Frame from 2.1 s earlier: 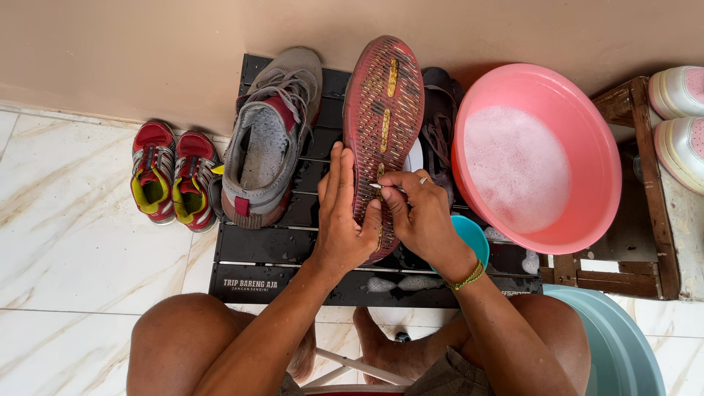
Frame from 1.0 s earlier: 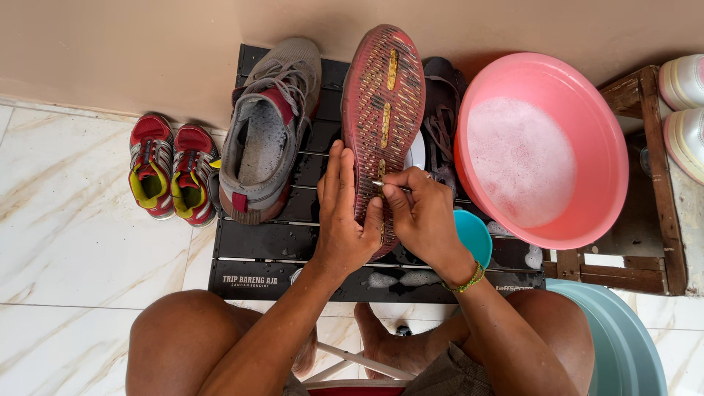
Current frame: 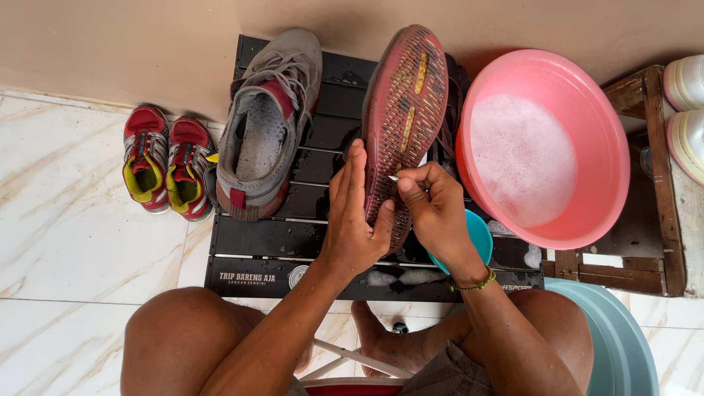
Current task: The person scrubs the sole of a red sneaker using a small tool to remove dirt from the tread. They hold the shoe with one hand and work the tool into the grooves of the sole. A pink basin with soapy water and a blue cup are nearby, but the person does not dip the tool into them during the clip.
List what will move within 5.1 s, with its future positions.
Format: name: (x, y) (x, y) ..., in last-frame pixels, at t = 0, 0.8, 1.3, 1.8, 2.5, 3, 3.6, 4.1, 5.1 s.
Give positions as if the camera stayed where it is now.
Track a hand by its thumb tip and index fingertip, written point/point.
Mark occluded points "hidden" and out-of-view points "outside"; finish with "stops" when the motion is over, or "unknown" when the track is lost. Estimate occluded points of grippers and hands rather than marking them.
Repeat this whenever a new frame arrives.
gray sneaker with red sole: (400, 132) (389, 129) (391, 130) (386, 127) (389, 130) (393, 132) (388, 130) (395, 135) (404, 138)
left hand: (389, 200)/(361, 147) (381, 198)/(351, 149) (383, 201)/(353, 150) (381, 201)/(349, 152) (381, 200)/(352, 152) (383, 200)/(359, 153) (381, 200)/(356, 153) (385, 203)/(366, 156) (390, 209)/(369, 162)
right hand: (404, 175)/(399, 173) (393, 181)/(391, 181) (391, 183)/(388, 181) (391, 183)/(388, 180) (393, 185)/(391, 184) (391, 185)/(391, 182) (393, 184)/(393, 184) (383, 189)/(389, 187) (396, 189)/(397, 191)

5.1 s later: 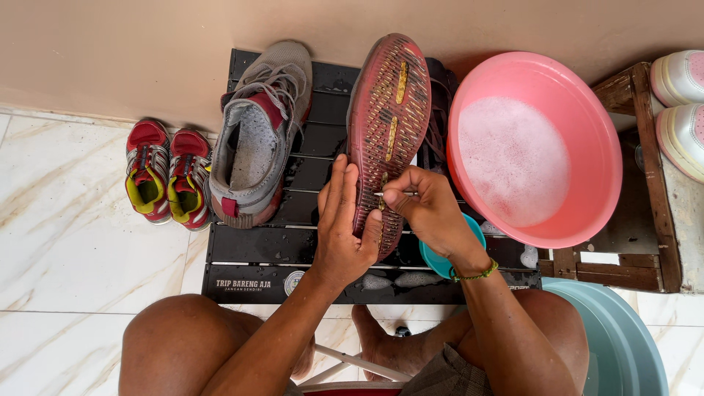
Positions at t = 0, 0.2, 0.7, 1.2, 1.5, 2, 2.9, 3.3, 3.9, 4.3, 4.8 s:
gray sneaker with red sole: (386, 141) (384, 140) (385, 141) (384, 139) (385, 138) (383, 139) (378, 142) (385, 161) (392, 148) (390, 138) (394, 145)
small metal pick tool: (387, 194) (381, 192) (377, 191) (380, 192) (377, 191) (380, 189) (409, 175) (414, 184) (405, 172) (400, 171) (395, 169)
left hand: (376, 210)/(353, 165) (374, 208)/(352, 164) (377, 208)/(352, 164) (376, 206)/(351, 162) (378, 206)/(352, 162) (375, 209)/(348, 162) (369, 210)/(339, 163) (376, 224)/(327, 145) (379, 185)/(354, 128) (375, 178)/(354, 121) (369, 173)/(358, 124)
right hand: (383, 191)/(384, 193) (381, 190)/(383, 191) (380, 187)/(380, 187) (383, 190)/(384, 191) (380, 189)/(380, 189) (382, 186)/(382, 185) (416, 169)/(411, 171) (448, 166)/(428, 175) (414, 180)/(404, 166) (412, 176)/(405, 164) (404, 180)/(406, 180)

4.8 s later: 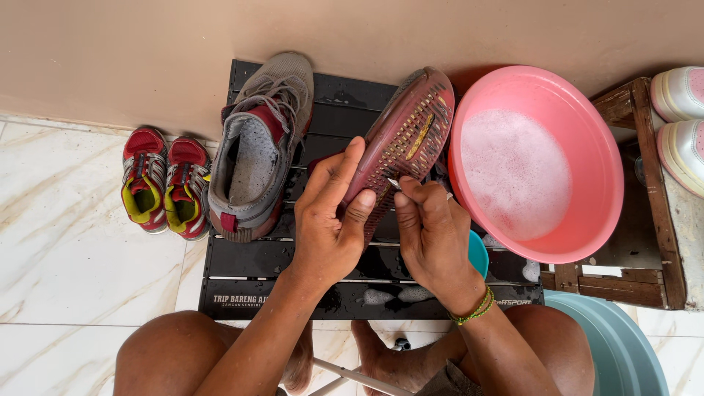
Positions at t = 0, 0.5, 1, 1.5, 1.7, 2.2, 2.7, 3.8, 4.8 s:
gray sneaker with red sole: (394, 161) (396, 170) (400, 170) (393, 167) (396, 168) (397, 175) (403, 178) (400, 173) (403, 172)
small metal pick tool: (395, 184) (398, 185) (401, 186) (403, 185) (401, 184) (400, 183) (403, 188) (404, 187) (411, 181)
left hand: (369, 188)/(358, 139) (371, 191)/(359, 143) (379, 196)/(366, 147) (372, 190)/(358, 142) (374, 192)/(360, 145) (376, 193)/(364, 145) (379, 198)/(366, 150) stops
right hand: (404, 195)/(405, 195) (405, 195)/(409, 191) (406, 196)/(409, 190) (414, 193)/(416, 192) (411, 193)/(409, 191) (410, 193)/(409, 189) (413, 191)/(413, 189) (414, 195)/(411, 192) (420, 187)/(415, 179)

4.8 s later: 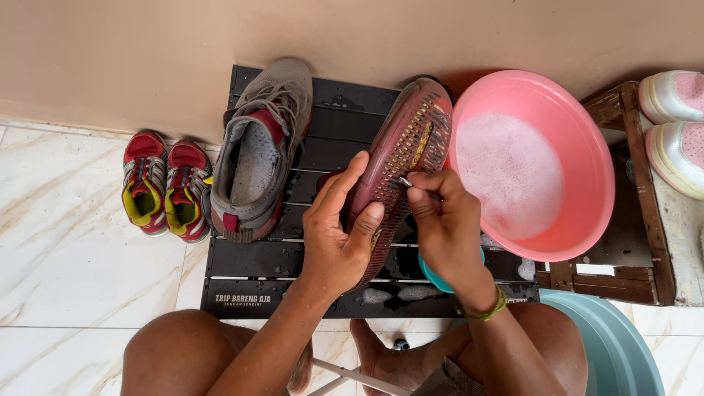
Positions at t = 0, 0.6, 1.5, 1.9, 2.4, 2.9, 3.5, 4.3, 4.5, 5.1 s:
gray sneaker with red sole: (398, 174) (397, 175) (399, 171) (401, 175) (401, 177) (400, 179) (400, 178) (337, 168) (341, 170) (349, 178)
small metal pick tool: (406, 183) (404, 188) (404, 184) (405, 188) (406, 190) (403, 191) (420, 194) (393, 216) (395, 219) (388, 239)
left hand: (376, 201)/(363, 156) (377, 202)/(361, 157) (382, 200)/(367, 156) (381, 202)/(367, 158) (387, 205)/(369, 161) (380, 203)/(364, 161) (387, 207)/(371, 166) (349, 176)/(299, 144) (351, 183)/(301, 146) (347, 199)/(296, 145)
right hand: (415, 189)/(411, 181) (411, 192)/(410, 189) (411, 191)/(413, 193) (414, 189)/(411, 202) (409, 196)/(410, 190) (408, 195)/(408, 196) (420, 198)/(422, 191) (335, 290)/(384, 196) (341, 274)/(392, 200) (401, 246)/(389, 234)

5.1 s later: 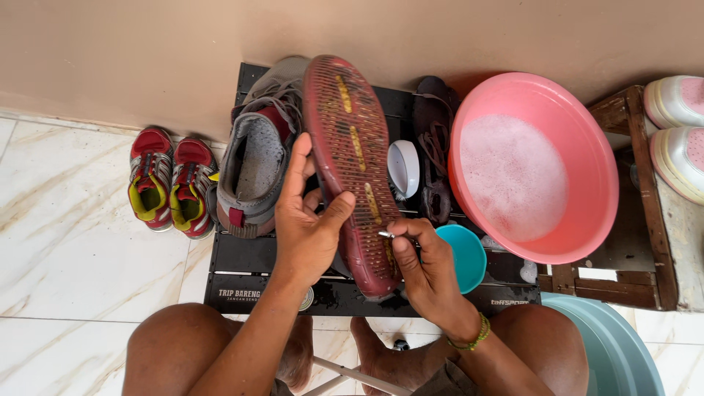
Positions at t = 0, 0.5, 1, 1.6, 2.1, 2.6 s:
gray sneaker with red sole: (352, 174) (368, 177) (372, 179) (371, 192) stops
small metal pick tool: (389, 234) (384, 236) (381, 238) (400, 257) stops
left hand: (349, 194)/(300, 140) (363, 199)/(320, 140) (363, 199)/(319, 140) (348, 191)/(317, 139) stops
right hand: (402, 241)/(390, 230) (400, 236)/(390, 232) (393, 235)/(381, 231) (406, 258)/(397, 251) (398, 268)/(389, 256) (397, 267)/(390, 255)

